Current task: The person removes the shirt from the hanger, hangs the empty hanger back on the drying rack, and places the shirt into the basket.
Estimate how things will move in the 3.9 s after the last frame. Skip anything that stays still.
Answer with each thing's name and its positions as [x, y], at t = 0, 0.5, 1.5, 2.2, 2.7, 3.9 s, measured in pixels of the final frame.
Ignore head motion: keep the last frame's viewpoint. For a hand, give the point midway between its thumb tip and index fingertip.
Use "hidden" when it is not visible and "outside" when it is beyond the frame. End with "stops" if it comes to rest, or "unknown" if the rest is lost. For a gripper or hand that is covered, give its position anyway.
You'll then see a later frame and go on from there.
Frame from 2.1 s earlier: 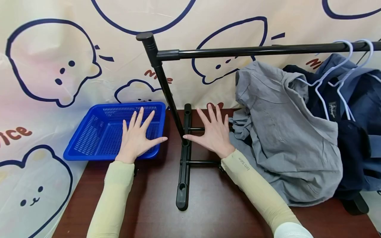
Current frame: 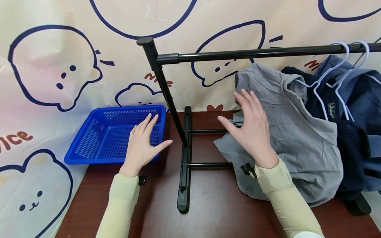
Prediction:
gray shirt: [289, 137] [289, 137] [289, 137] [277, 133] [277, 124] [266, 135]
light blue wire hanger: [316, 92] [316, 92] [316, 92] [313, 91] [319, 82] [306, 106]
left hand: [160, 128] [165, 134] [178, 146] [190, 148] [191, 146] [193, 139]
right hand: [224, 106] [247, 99] [309, 94] [316, 98] [320, 89] [310, 109]

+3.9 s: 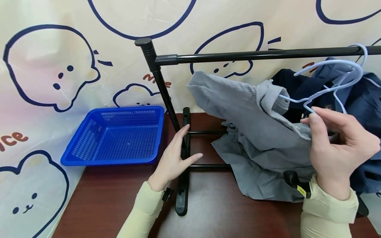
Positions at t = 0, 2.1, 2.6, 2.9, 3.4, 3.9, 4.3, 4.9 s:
gray shirt: [265, 136] [213, 167] [211, 171] [212, 173] [211, 171] [210, 172] [206, 176] [202, 172]
light blue wire hanger: [305, 107] [237, 128] [222, 137] [223, 137] [224, 135] [215, 137] [206, 142] [187, 136]
right hand: [309, 110] [242, 129] [227, 138] [228, 138] [229, 137] [221, 138] [212, 143] [227, 141]

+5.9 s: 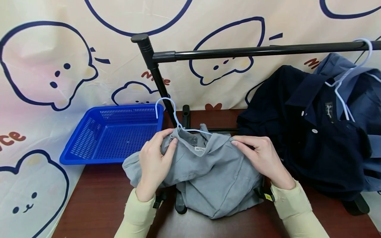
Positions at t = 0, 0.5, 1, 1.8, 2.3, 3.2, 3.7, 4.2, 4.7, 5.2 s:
light blue wire hanger: [182, 132] [179, 133] [167, 132] [172, 138] [174, 140] [183, 141] [177, 134] [187, 140] [187, 140] [177, 134]
left hand: [171, 134] [170, 135] [157, 134] [168, 137] [167, 140] [179, 141] [169, 137] [177, 140] [179, 141] [169, 136]
right hand: [229, 141] [226, 143] [231, 140] [243, 130] [240, 131] [238, 134] [240, 131] [237, 137] stops

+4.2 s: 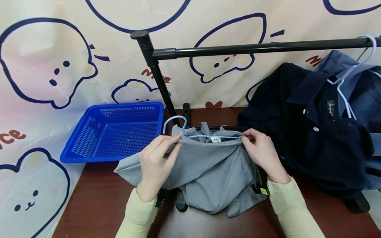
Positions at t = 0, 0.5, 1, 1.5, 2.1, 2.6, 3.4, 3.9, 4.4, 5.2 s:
light blue wire hanger: [187, 138] [188, 139] [177, 132] [179, 135] [193, 142] [185, 140] [189, 142] [198, 147] [199, 147] [222, 146]
left hand: [178, 139] [179, 139] [169, 134] [169, 135] [184, 139] [174, 138] [179, 140] [189, 144] [189, 144] [176, 144]
right hand: [238, 135] [240, 134] [239, 134] [222, 138] [196, 151] [223, 134] [236, 130] [212, 144] [213, 145] [236, 138]

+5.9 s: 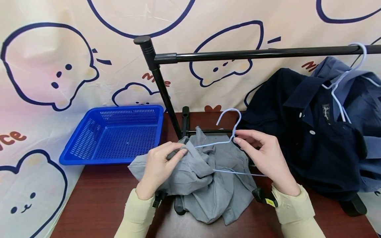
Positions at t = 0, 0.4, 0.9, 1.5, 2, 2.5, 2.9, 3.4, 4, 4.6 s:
light blue wire hanger: [229, 152] [233, 154] [241, 154] [250, 152] [257, 142] [257, 140] [256, 138] [258, 137] [263, 128] [286, 107]
left hand: [181, 150] [185, 150] [179, 147] [175, 144] [185, 158] [184, 140] [185, 121] [196, 86] [218, 59] [217, 51]
right hand: [232, 136] [230, 140] [238, 137] [249, 134] [263, 128] [263, 125] [261, 123] [262, 122] [269, 113] [292, 88]

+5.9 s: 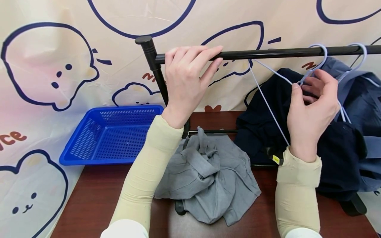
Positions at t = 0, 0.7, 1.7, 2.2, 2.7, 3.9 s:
right hand: [303, 76] [294, 81] [225, 124] [210, 148] [209, 153] [213, 153]

